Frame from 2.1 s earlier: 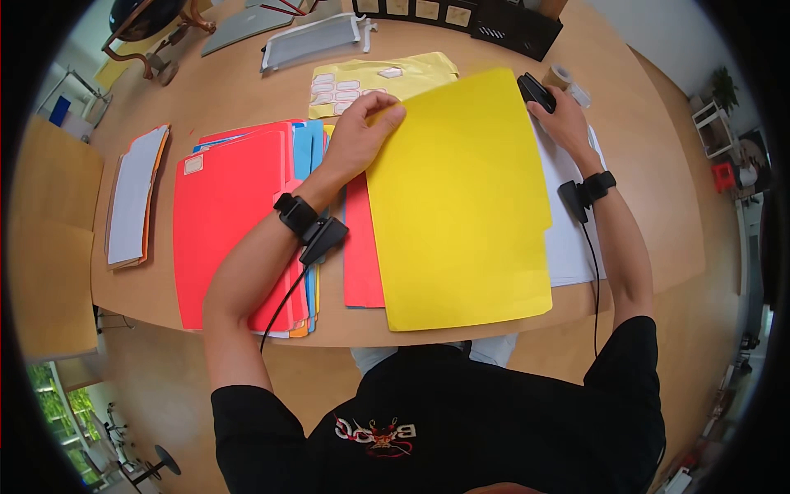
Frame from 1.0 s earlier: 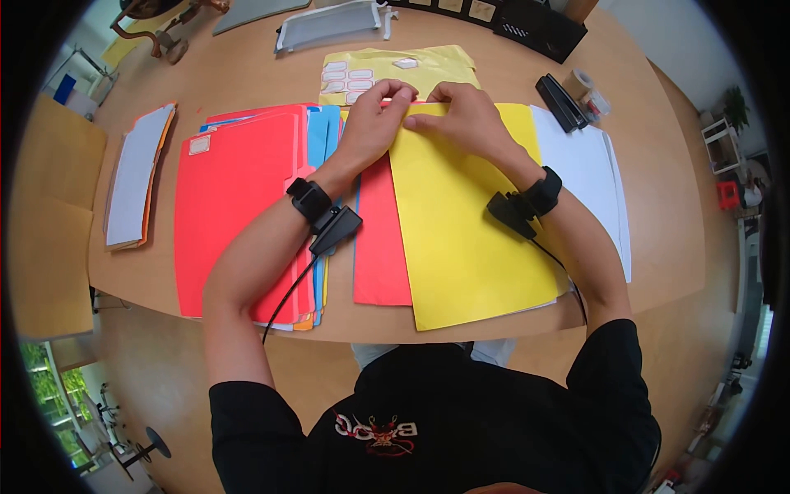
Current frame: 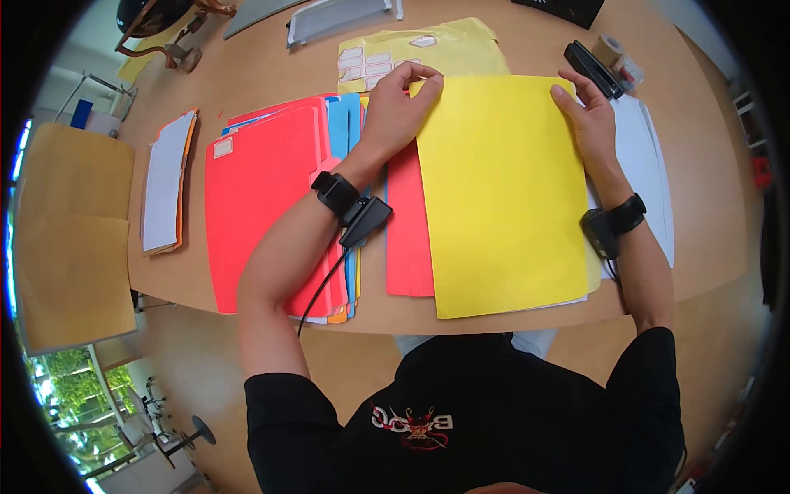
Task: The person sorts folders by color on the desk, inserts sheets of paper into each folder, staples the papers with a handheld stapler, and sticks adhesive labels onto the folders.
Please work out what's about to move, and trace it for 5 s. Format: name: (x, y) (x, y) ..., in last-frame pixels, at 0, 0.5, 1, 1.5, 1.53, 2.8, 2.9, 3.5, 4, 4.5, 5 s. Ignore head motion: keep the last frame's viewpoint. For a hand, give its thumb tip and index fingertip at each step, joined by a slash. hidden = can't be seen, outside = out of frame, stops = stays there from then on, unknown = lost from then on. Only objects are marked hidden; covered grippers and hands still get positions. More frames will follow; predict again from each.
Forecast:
yellow folder: (506, 195) (497, 167) (247, 199) (275, 214) (275, 213) (262, 199) stops
red folder: (407, 228) (407, 228) (407, 228) (407, 228) (407, 228) (492, 199) (492, 204) (493, 211) (499, 201) (474, 199) (460, 200)
left hand: (439, 81)/(435, 78) (454, 77)/(449, 62) (190, 148)/(192, 137) (241, 167)/(227, 157) (239, 165)/(221, 154) (436, 130)/(416, 87) (435, 132)/(416, 88) (437, 131)/(444, 96) (434, 98)/(432, 99) (393, 62)/(399, 73) (385, 66)/(390, 77)
right hand: (556, 88)/(558, 75) (575, 77)/(565, 74) (560, 82)/(548, 91) (550, 87)/(540, 97) (550, 87)/(539, 97) (543, 96)/(539, 101) (546, 92)/(542, 94) (550, 92)/(544, 89) (561, 78)/(548, 83) (550, 87)/(548, 88) (580, 96)/(593, 94)

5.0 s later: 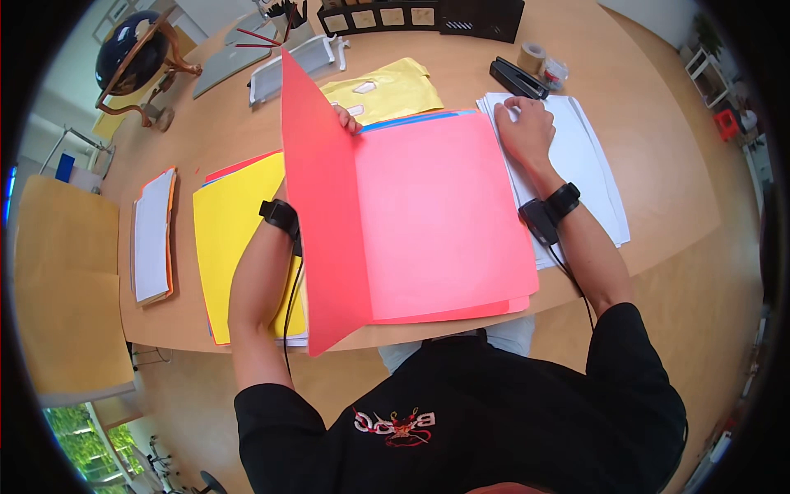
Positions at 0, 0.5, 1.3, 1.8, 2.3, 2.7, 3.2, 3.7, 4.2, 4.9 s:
red folder: (401, 220) (394, 222) (392, 222) (386, 223) (364, 224) (357, 224) (358, 225) (357, 225) (356, 226) (436, 208)
black stapler: (518, 79) (518, 79) (518, 79) (518, 79) (518, 79) (518, 79) (511, 76) (479, 66) (395, 71) (514, 80)
white paper sheet: (570, 173) (547, 178) (563, 174) (538, 139) (459, 176) (447, 216) (446, 218) (446, 218) (446, 218) (492, 244)
left hand: (330, 117)/(335, 126) (328, 110)/(337, 117) (353, 104)/(353, 114) (355, 114)/(352, 125) (324, 138)/(326, 149) (350, 108)/(354, 118) (348, 111)/(357, 121) (313, 162)/(327, 169) (328, 115)/(343, 122) (374, 121)/(373, 121)
right hand: (504, 108)/(517, 102) (548, 115)/(563, 94) (608, 104)/(611, 106) (580, 59)/(579, 65) (511, 103)/(515, 106) (489, 135)/(494, 134) (513, 93)/(522, 75) (480, 82)/(496, 72) (392, 81)/(405, 71) (510, 89)/(525, 71)

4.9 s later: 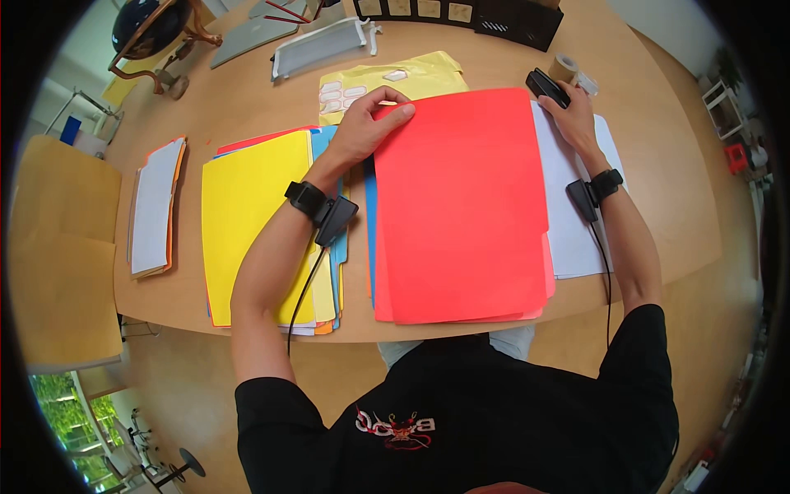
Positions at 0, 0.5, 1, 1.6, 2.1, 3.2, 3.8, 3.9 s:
red folder: (463, 207) (469, 224) (467, 221) (466, 210) (474, 183) (479, 183) (471, 185) (462, 192)
white paper sheet: (516, 250) (546, 274) (547, 266) (549, 259) (548, 252) (553, 249) (548, 247) (539, 252)
left hand: (411, 110)/(408, 110) (412, 133)/(415, 128) (402, 122)/(408, 119) (396, 106)/(407, 104) (415, 113)/(409, 102) (395, 87)/(402, 86) (401, 146)/(399, 140) (404, 157)/(400, 145)
right hand: (543, 97)/(559, 82) (449, 80)/(445, 69) (411, 114)/(403, 96) (492, 107)/(509, 84) (526, 100)/(523, 98) (530, 97)/(524, 99) (524, 97)/(517, 108) (525, 100)/(516, 110)

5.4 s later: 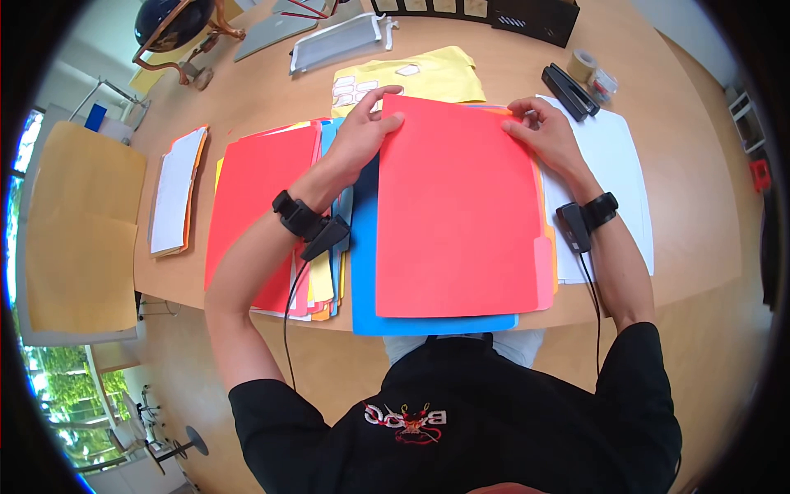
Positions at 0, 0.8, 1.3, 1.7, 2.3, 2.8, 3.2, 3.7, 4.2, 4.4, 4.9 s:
red folder: (459, 210) (442, 202) (446, 204) (469, 203) (481, 211) (477, 206) (468, 215) (417, 215) (417, 221) (408, 220) (405, 219)
blue folder: (365, 253) (408, 321) (469, 106) stops
white paper sheet: (611, 183) (611, 183) (611, 183) (611, 183) (611, 183) (611, 183) (611, 183) (611, 183) (595, 197) (593, 194) (627, 120)
left hand: (402, 117)/(399, 100) (374, 101)/(385, 96) (383, 101)/(387, 100) (404, 118)/(405, 112) (420, 134)/(421, 116) (412, 128)/(419, 119) (376, 117)/(387, 103) (337, 112)/(351, 108) (319, 139)/(336, 146) (334, 103)/(351, 105) (354, 101)/(365, 112)
right hand: (507, 127)/(511, 114) (492, 154)/(498, 125) (540, 92)/(540, 88) (531, 98)/(515, 106) (525, 104)/(512, 112) (569, 95)/(571, 108) (564, 103)/(567, 101) (564, 117)/(572, 112) (606, 146)/(627, 140) (609, 146)/(620, 138) (694, 46)/(691, 40)

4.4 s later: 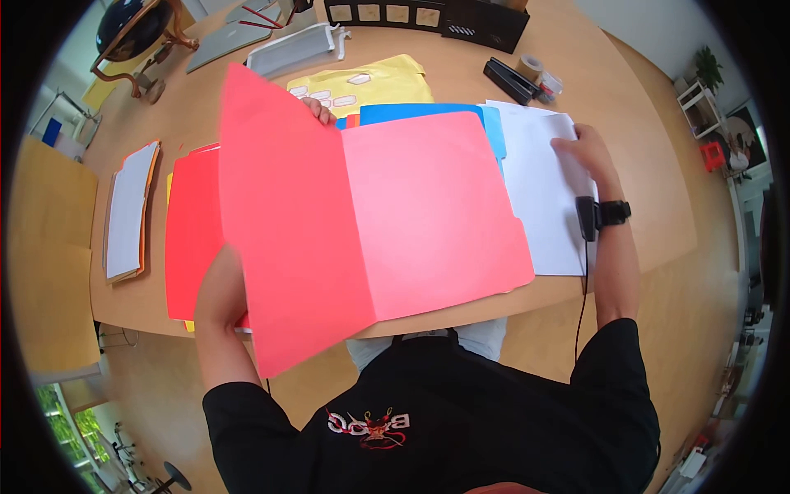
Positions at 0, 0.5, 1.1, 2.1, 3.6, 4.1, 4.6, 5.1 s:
red folder: (368, 225) (353, 224) (319, 223) (322, 223) (376, 234) (367, 226) (435, 204) (417, 215)
black stapler: (511, 82) (511, 82) (511, 82) (500, 73) (486, 75) (495, 83) stops
white paper sheet: (543, 188) (575, 116) (419, 209) (431, 218) (431, 218) (433, 216) hidden hidden
left hand: (290, 112)/(307, 114) (309, 110)/(320, 121) (324, 118)/(328, 124) (318, 115)/(325, 120) (330, 113)/(340, 107) (339, 111)/(344, 105) (365, 123)/(362, 109) (366, 143)/(370, 126)
right hand: (556, 142)/(566, 134) (644, 48)/(641, 43) (442, 134)/(458, 115) (499, 87)/(514, 76) (478, 86)/(494, 77) (429, 196)/(415, 150) (452, 202)/(430, 165) (458, 72)/(455, 64)

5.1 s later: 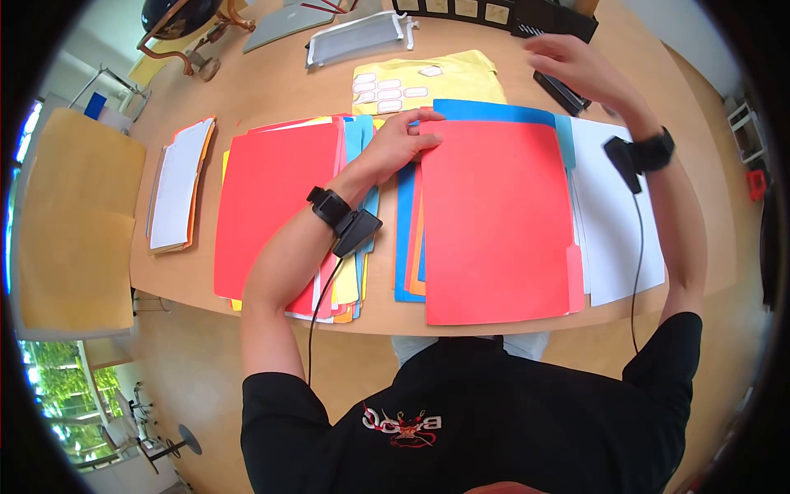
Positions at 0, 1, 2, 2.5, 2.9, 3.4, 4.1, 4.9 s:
red folder: (497, 222) (481, 197) (292, 164) (326, 189) stops
blue folder: (491, 111) (491, 111) (491, 111) (491, 111) (500, 198) (500, 214) (502, 218) (504, 224)
left hand: (440, 139)/(443, 122) (407, 109)/(413, 103) (200, 83)/(204, 66) (335, 106)/(335, 99) (445, 110)/(433, 118) (443, 142)/(433, 116) (445, 116)/(440, 117) (442, 130)/(452, 124)
right hand: (535, 76)/(531, 67) (504, 115)/(519, 93) (542, 126)/(540, 134) (539, 129)/(538, 133) (539, 130)/(537, 136) (545, 130)/(548, 118) (559, 113)/(554, 112) (551, 115)/(546, 121)

